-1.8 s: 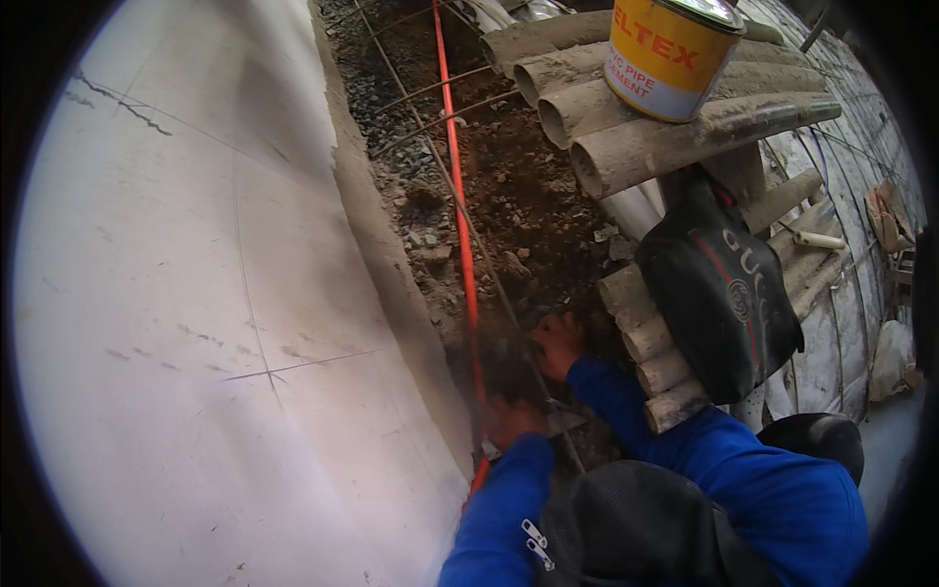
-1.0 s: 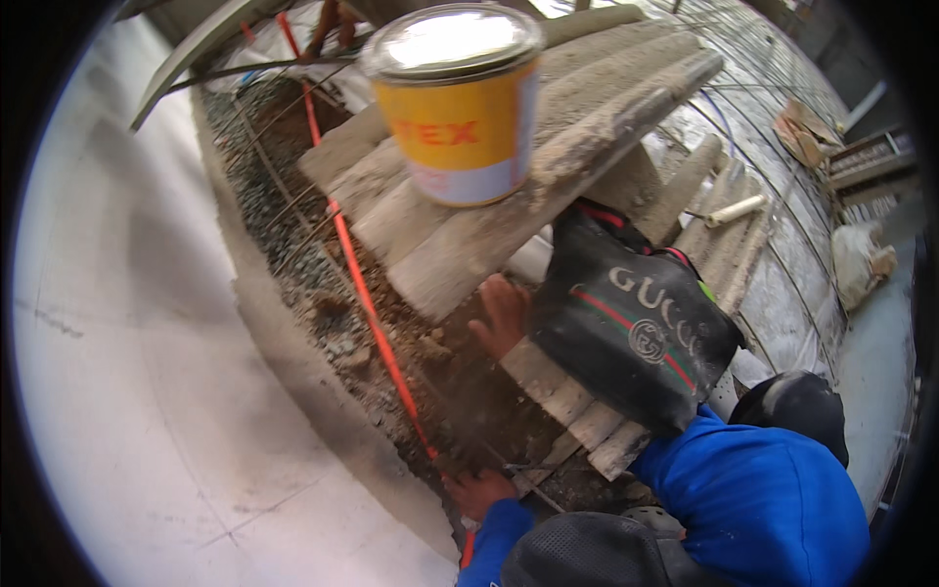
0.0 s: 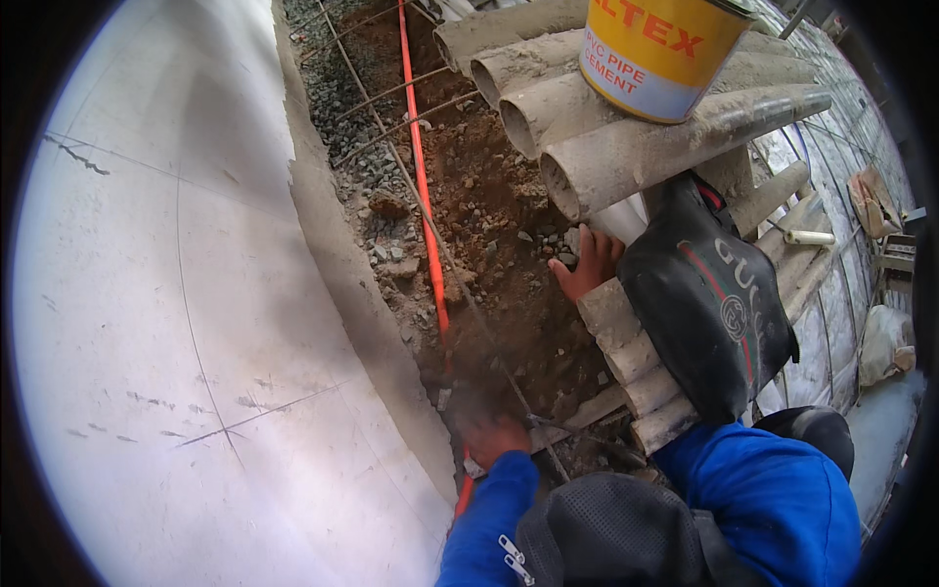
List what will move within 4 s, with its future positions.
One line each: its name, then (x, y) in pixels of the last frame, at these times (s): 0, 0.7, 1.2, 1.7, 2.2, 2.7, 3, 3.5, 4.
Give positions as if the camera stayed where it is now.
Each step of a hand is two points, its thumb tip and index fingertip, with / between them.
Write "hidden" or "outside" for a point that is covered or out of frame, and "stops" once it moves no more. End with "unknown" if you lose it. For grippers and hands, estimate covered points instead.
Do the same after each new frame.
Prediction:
left hand: (501, 422)/(481, 414) (500, 422)/(484, 421) (502, 417)/(488, 418) (503, 401)/(475, 384) (495, 392)/(486, 375) (495, 423)/(488, 416) (470, 441)/(459, 436) (476, 457)/(461, 452) (470, 435)/(461, 433)
right hand: (559, 264)/(583, 237) (536, 352)/(547, 331) (526, 361)/(536, 368) (558, 369)/(570, 341) (545, 354)/(548, 346) (599, 383)/(597, 370) (598, 416)/(599, 402) (614, 427)/(614, 411) (611, 444)/(609, 427)

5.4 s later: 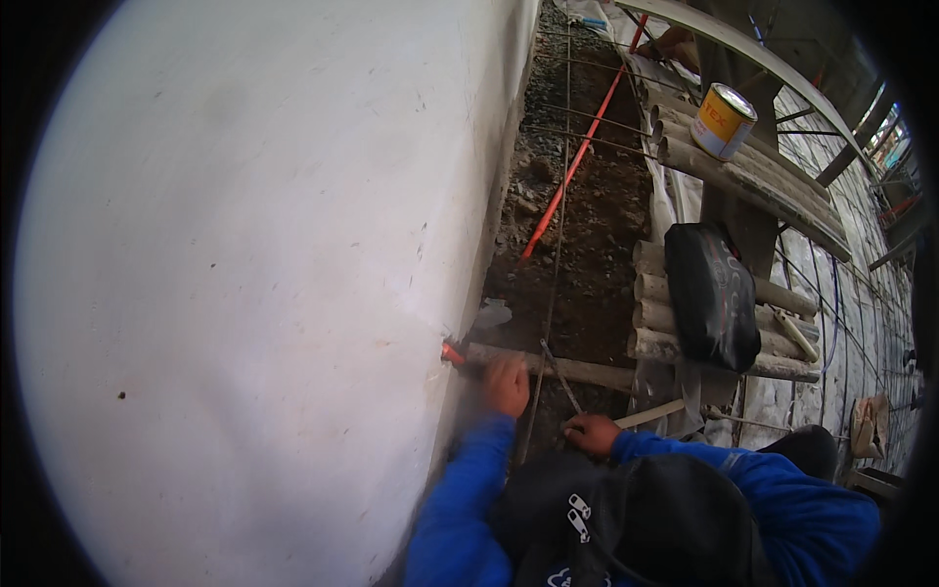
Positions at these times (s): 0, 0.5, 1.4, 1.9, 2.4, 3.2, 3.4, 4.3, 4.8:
left hand: (522, 368)/(522, 358) (541, 344)/(528, 343) (529, 411)/(532, 393) (512, 417)/(510, 408) (560, 461)/(563, 455) (495, 477)/(484, 466) (471, 426)/(469, 424) (496, 395)/(495, 391) (482, 388)/(470, 367)
right hand: (567, 433)/(567, 427) (560, 432)/(561, 426) (565, 391)/(565, 375) (572, 415)/(573, 401) (601, 449)/(609, 442) (540, 472)/(533, 469) (536, 430)/(530, 424) (560, 401)/(555, 405) (517, 332)/(517, 324)

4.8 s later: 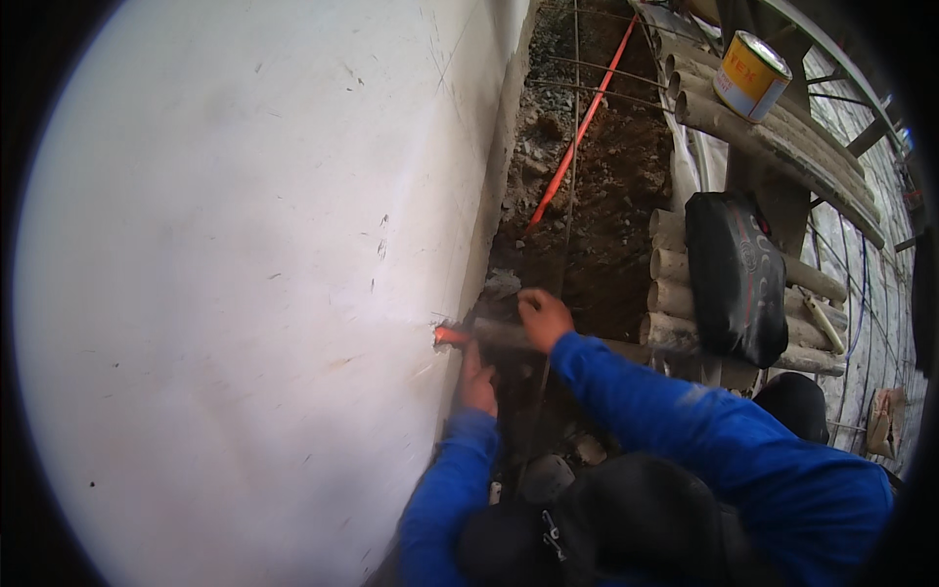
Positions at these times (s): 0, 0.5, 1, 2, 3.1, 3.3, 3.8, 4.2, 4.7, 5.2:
flat gray stone: (503, 283) (492, 297) (472, 315) (470, 312) (506, 283) (509, 263) stops
left hand: (489, 366)/(477, 342) outside/(508, 556) outside/(480, 566) (484, 567)/(469, 541) (484, 571)/(468, 544) (486, 569)/(468, 541) (491, 554)/(473, 527) (516, 538)/(504, 505) unknown
right hand: (525, 306)/(526, 296) (508, 308)/(502, 282) (491, 308)/(477, 292) (468, 320)/(480, 298) (507, 289)/(510, 277) (509, 281)/(510, 261) (523, 291)/(527, 267) (548, 283)/(550, 282) (544, 285)/(549, 294) (503, 287)/(524, 291)

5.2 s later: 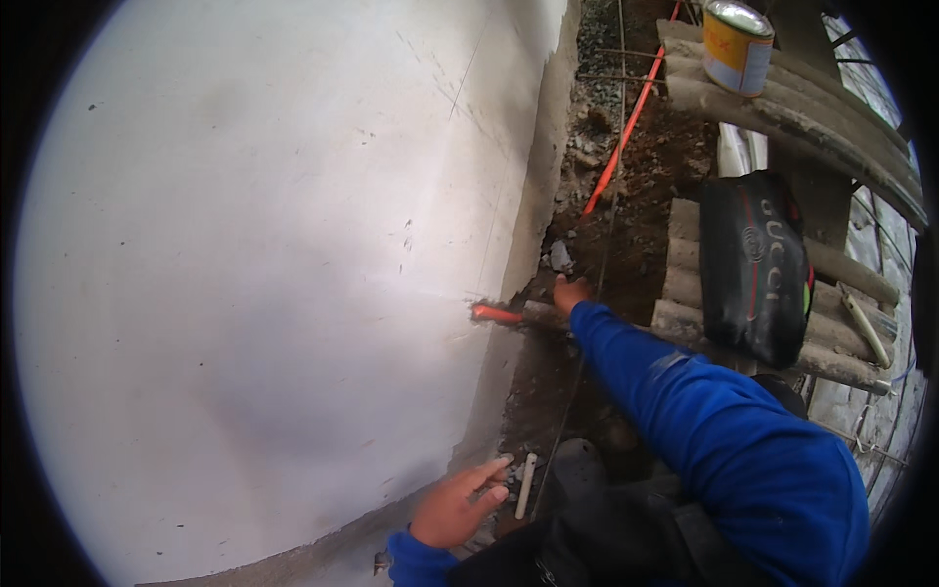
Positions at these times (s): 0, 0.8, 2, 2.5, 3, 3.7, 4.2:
left hand: (503, 490)/(500, 461) (300, 507)/(265, 515) (384, 550)/(347, 522) outside/(446, 574) (345, 556)/(367, 538) (363, 542)/(382, 535) (365, 549)/(389, 546)
right hand: (556, 274)/(579, 278) (520, 316)/(519, 318) (667, 444)/(652, 434) unknown

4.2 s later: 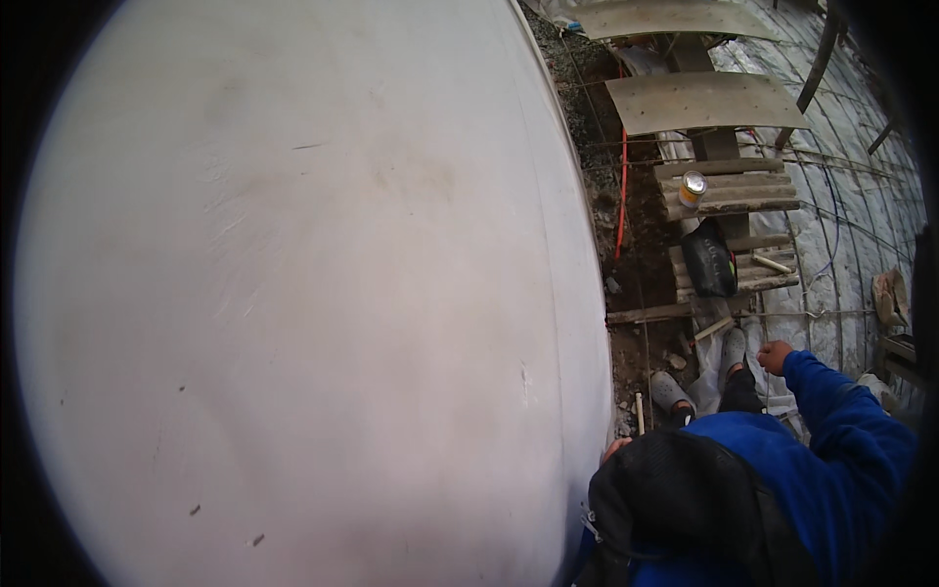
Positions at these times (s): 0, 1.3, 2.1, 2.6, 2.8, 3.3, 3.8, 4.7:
left hand: (629, 432)/(628, 436) (631, 424)/(626, 429) (643, 417)/(640, 420) (644, 430)/(641, 438) (646, 432)/(639, 433) (660, 472)/(657, 473) (643, 490)/(630, 491) unknown
right hand: (758, 357)/(760, 361) (789, 361)/(788, 360) (781, 345)/(780, 345) (812, 374)/(811, 377) (825, 350)/(823, 355) (821, 324)/(820, 321) (847, 314)/(839, 310) (838, 293)/(831, 289)

